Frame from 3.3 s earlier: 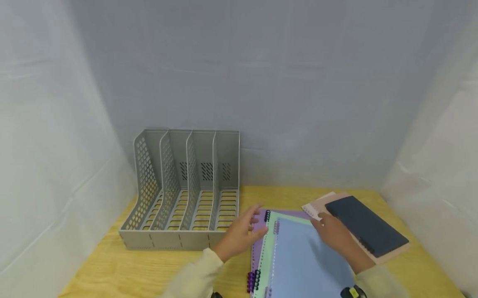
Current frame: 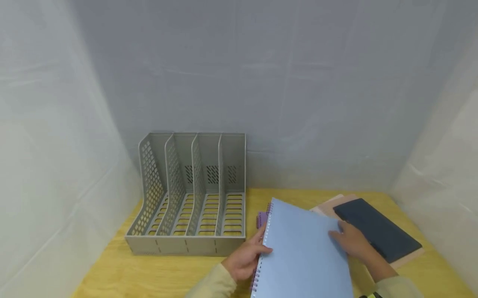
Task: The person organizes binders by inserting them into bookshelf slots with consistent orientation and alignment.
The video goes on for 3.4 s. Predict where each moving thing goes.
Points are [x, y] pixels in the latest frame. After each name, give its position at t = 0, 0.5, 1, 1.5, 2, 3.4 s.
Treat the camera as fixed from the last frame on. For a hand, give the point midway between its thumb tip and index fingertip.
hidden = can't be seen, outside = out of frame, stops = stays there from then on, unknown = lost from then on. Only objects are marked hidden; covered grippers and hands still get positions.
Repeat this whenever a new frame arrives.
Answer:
light blue spiral notebook: [305, 254] [298, 246] [293, 239] [287, 235] [282, 237] [250, 224]
left hand: [264, 232] [257, 225] [248, 220] [244, 220] [236, 222] [216, 221]
right hand: [326, 222] [321, 211] [312, 213] [312, 221] [305, 226] [283, 220]

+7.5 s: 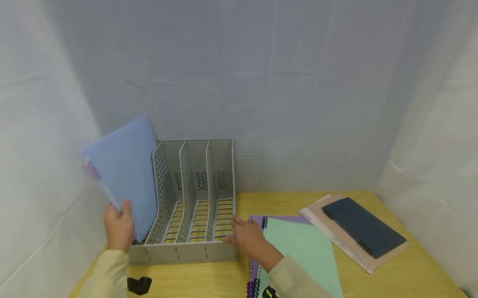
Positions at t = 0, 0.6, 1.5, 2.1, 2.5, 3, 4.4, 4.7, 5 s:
light blue spiral notebook: [125, 175] [138, 184] [145, 189] stops
left hand: [125, 197] [132, 203] [139, 205] [144, 203] [138, 202] [111, 213] [243, 242] [246, 245] [248, 246]
right hand: [222, 227] [222, 227] [222, 227] [222, 226] [221, 224] [240, 227] [309, 221] [312, 223] [315, 226]

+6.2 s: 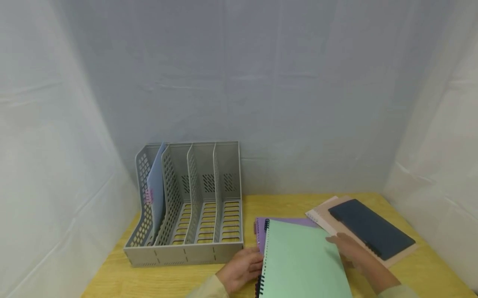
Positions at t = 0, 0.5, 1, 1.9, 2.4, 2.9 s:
mint green spiral notebook: [303, 262] [301, 256] [295, 249] [288, 246] [278, 242] [269, 237]
left hand: [257, 250] [259, 249] [253, 243] [251, 241] [242, 236] [231, 232]
right hand: [323, 232] [317, 231] [312, 227] [309, 226] [300, 223] [291, 227]

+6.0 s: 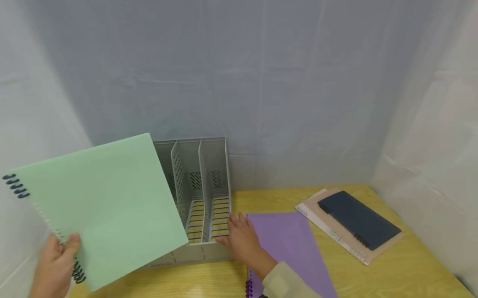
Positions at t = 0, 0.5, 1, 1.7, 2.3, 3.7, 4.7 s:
mint green spiral notebook: [104, 210] [88, 206] [77, 203] [73, 193] [76, 191] [96, 180] [109, 183]

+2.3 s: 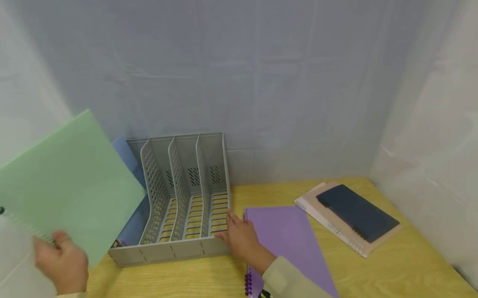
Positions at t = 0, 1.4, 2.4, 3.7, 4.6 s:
light blue spiral notebook: [133, 167] [133, 167] [133, 167] [91, 162] [90, 162]
mint green spiral notebook: [73, 189] [94, 178] [106, 181] [113, 187] [114, 189]
left hand: [54, 219] [81, 202] [99, 202] [95, 209] [94, 211]

